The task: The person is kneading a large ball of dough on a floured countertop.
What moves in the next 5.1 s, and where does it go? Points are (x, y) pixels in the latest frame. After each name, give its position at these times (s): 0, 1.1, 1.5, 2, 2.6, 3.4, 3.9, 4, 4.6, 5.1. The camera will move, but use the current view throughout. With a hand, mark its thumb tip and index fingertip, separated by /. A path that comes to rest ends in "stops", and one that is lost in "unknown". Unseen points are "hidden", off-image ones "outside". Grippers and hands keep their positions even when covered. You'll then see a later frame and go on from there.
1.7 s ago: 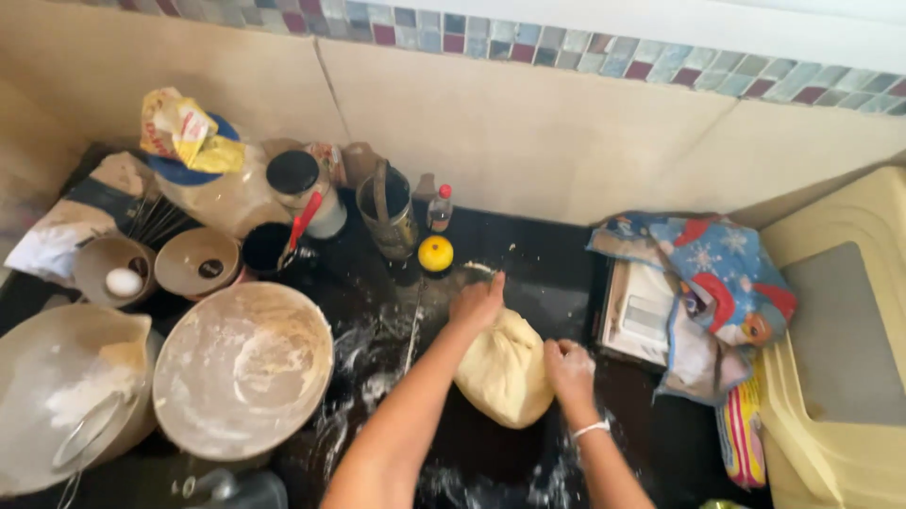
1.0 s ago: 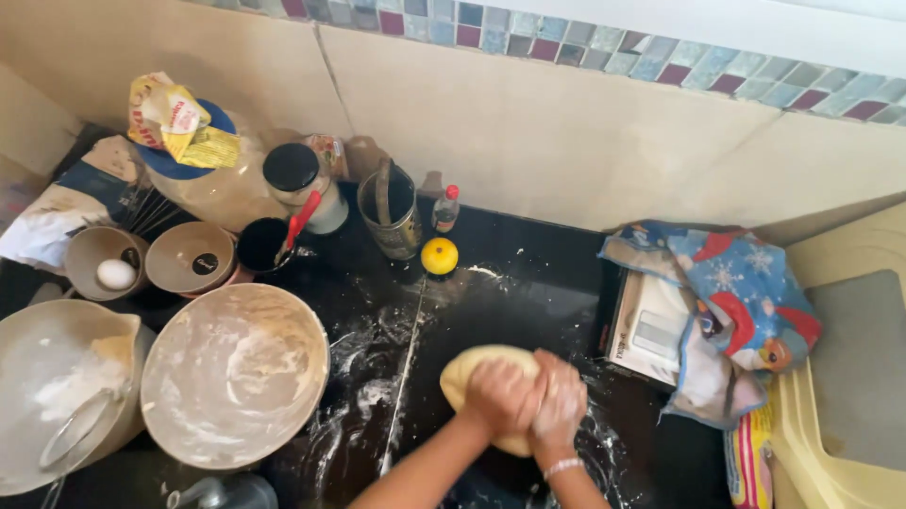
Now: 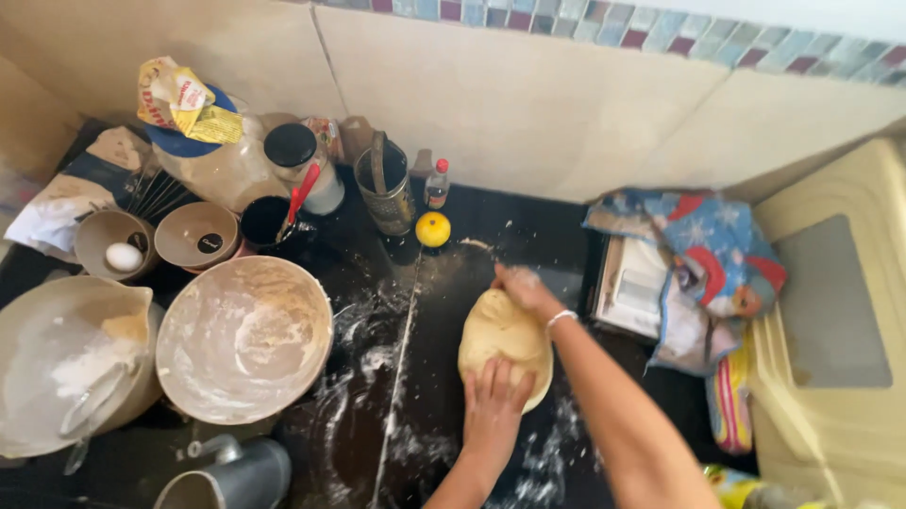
ball of pale dough: (505, 349) (516, 356) (507, 341) (521, 352) (521, 331) (507, 357) (508, 324) (508, 327) (499, 345) (500, 328)
left hand: (520, 398)/(531, 376) (500, 402)/(526, 383) (501, 409)/(519, 388) (500, 433)/(522, 408) (507, 410)/(490, 329) (517, 408)/(505, 377) (519, 425)/(507, 374) (519, 417)/(510, 371) (517, 412)/(502, 383) (515, 409)/(503, 365)
right hand: (496, 264)/(493, 291) (489, 314)/(521, 336) (469, 306)/(487, 318) (471, 333)/(494, 344) (476, 320)/(497, 331) (490, 325)/(505, 333) (493, 214)/(503, 225) (494, 218)/(503, 232) (487, 300)/(490, 320) (480, 235)/(478, 240)

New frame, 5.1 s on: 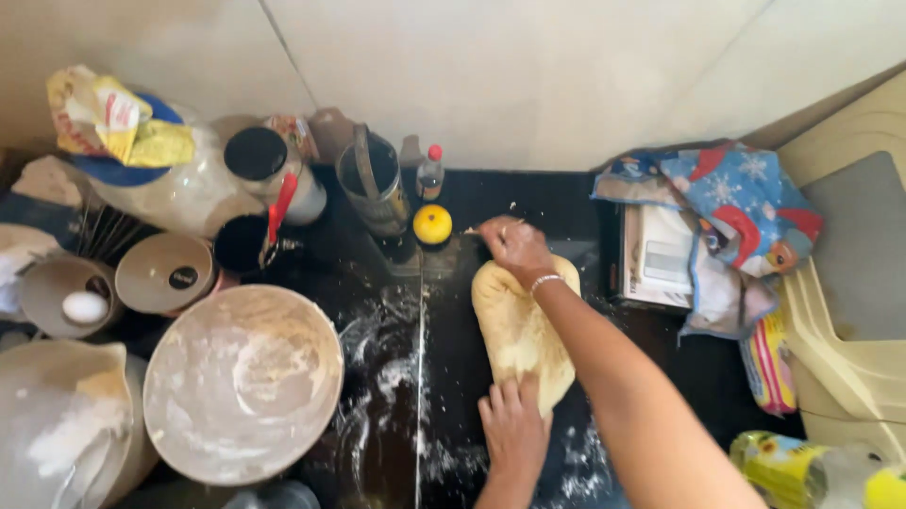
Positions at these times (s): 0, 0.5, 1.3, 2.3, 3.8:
ball of pale dough: (522, 331) (540, 354) (549, 354) (552, 354) (521, 360)
left hand: (550, 415)/(532, 372) (546, 420)/(527, 399) (541, 415)/(521, 393) (482, 451)/(457, 415) (559, 438)/(535, 412)
right hand: (486, 231)/(482, 235) (496, 344)/(519, 365) (512, 356)/(550, 368) (499, 379)/(523, 380) (490, 276)/(505, 282)

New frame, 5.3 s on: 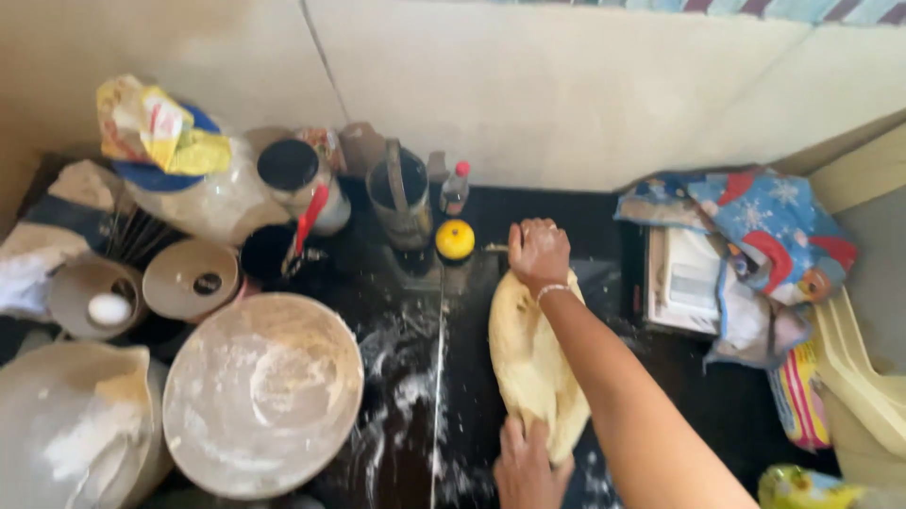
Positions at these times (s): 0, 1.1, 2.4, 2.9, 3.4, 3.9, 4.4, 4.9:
ball of pale dough: (537, 361) (534, 363) (557, 361) (553, 345) (547, 375) (562, 345) (558, 386) (545, 358)
left hand: (570, 463)/(543, 423) (497, 401)/(497, 408) (582, 322)/(563, 320) (559, 239)/(529, 256) (580, 350)/(576, 369) (593, 246)/(575, 256) (602, 340)/(571, 370) (545, 312)/(539, 326)
right hand: (514, 227)/(524, 240) (506, 275)/(497, 256) (573, 373)/(584, 342) (589, 354)/(603, 348) (577, 412)/(583, 397) (574, 413)/(592, 406) (573, 416)/(594, 424) (551, 429)/(573, 412)

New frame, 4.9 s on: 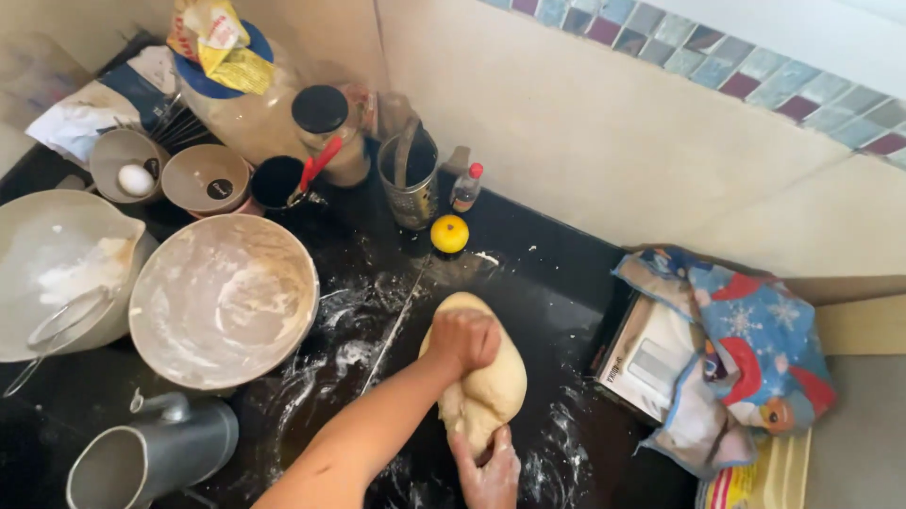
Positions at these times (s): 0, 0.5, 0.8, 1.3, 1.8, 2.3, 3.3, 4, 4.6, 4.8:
ball of pale dough: (477, 369) (486, 365) (478, 418) (488, 412) (506, 356) (454, 424) (507, 379) (461, 411) (506, 348) (501, 364)
left hand: (491, 326)/(481, 337) (531, 277)/(507, 262) (486, 378)/(457, 403) (497, 391)/(490, 369) (550, 281)/(534, 282) (485, 386)/(459, 411) (569, 309)/(542, 301) (496, 404)/(489, 376) (562, 301)/(540, 302) (564, 329)/(536, 319)
right hand: (456, 436)/(486, 431) (456, 431)/(478, 440) (449, 466)/(469, 459) (459, 480)/(476, 463) (512, 469)/(516, 450) (411, 504)/(410, 489) (526, 410)/(520, 383) (463, 459)/(504, 417) (541, 455)/(588, 421) (550, 447)/(588, 413)

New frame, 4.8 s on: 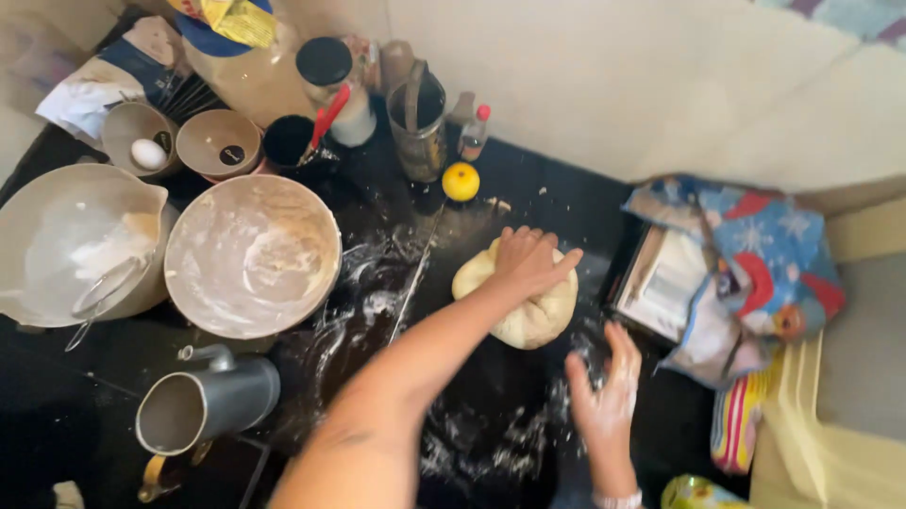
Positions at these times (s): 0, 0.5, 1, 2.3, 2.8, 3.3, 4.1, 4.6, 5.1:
ball of pale dough: (520, 296) (502, 317) (531, 278) (520, 301) (493, 307) (489, 393) (512, 313) (494, 341) (515, 282)
left hand: (579, 254)/(551, 251) (522, 351)/(525, 315) (572, 234)/(555, 239) (554, 233)/(538, 239) (539, 226)/(517, 239) (491, 385)/(502, 370) (544, 256)/(526, 264) (511, 336)/(499, 342) (543, 211)/(532, 215)
right hand: (574, 360)/(608, 327) (521, 352)/(532, 322) (584, 254)/(582, 259) (572, 277)/(560, 300) (554, 293)/(574, 280) (495, 410)/(500, 399) (547, 271)/(548, 273) (518, 351)/(523, 352) (564, 225)/(565, 223)

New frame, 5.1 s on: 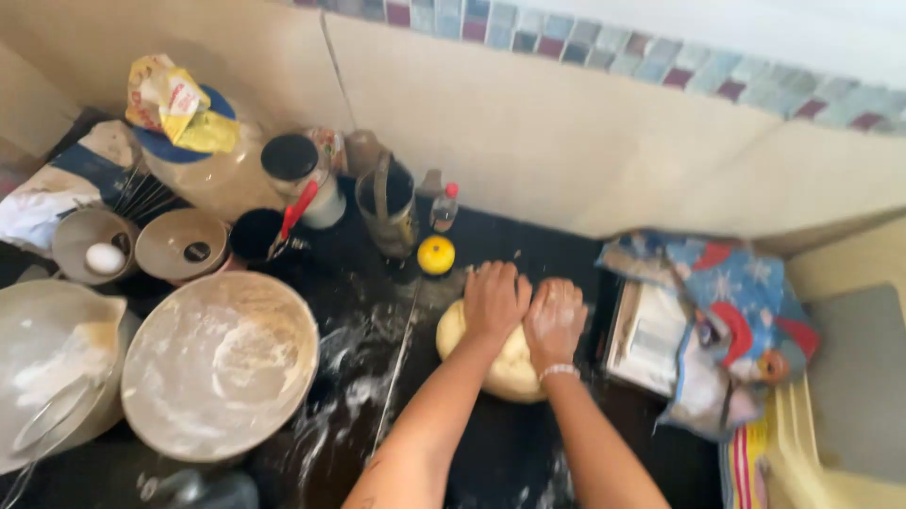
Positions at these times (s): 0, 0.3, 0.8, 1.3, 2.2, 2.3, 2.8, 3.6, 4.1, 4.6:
ball of pale dough: (503, 349) (474, 412) (482, 388) (500, 357) (485, 404) (491, 384) (502, 369) (510, 340) (494, 371) (459, 441)
left hand: (523, 277)/(512, 282) (516, 397)/(501, 400) (503, 367)/(492, 371) (532, 285)/(532, 286) (527, 373)/(513, 385) (537, 343)/(523, 351) (554, 291)/(516, 307) (536, 301)/(531, 307) (526, 289)/(513, 309) (491, 465)/(477, 463)
right hand: (545, 288)/(545, 285) (525, 418)/(523, 401) (527, 376)/(524, 385) (533, 338)/(541, 329) (530, 377)/(533, 350) (546, 348)/(544, 325) (542, 325)/(539, 330) (569, 320)/(570, 328) (520, 404)/(530, 415) (500, 458)/(493, 424)

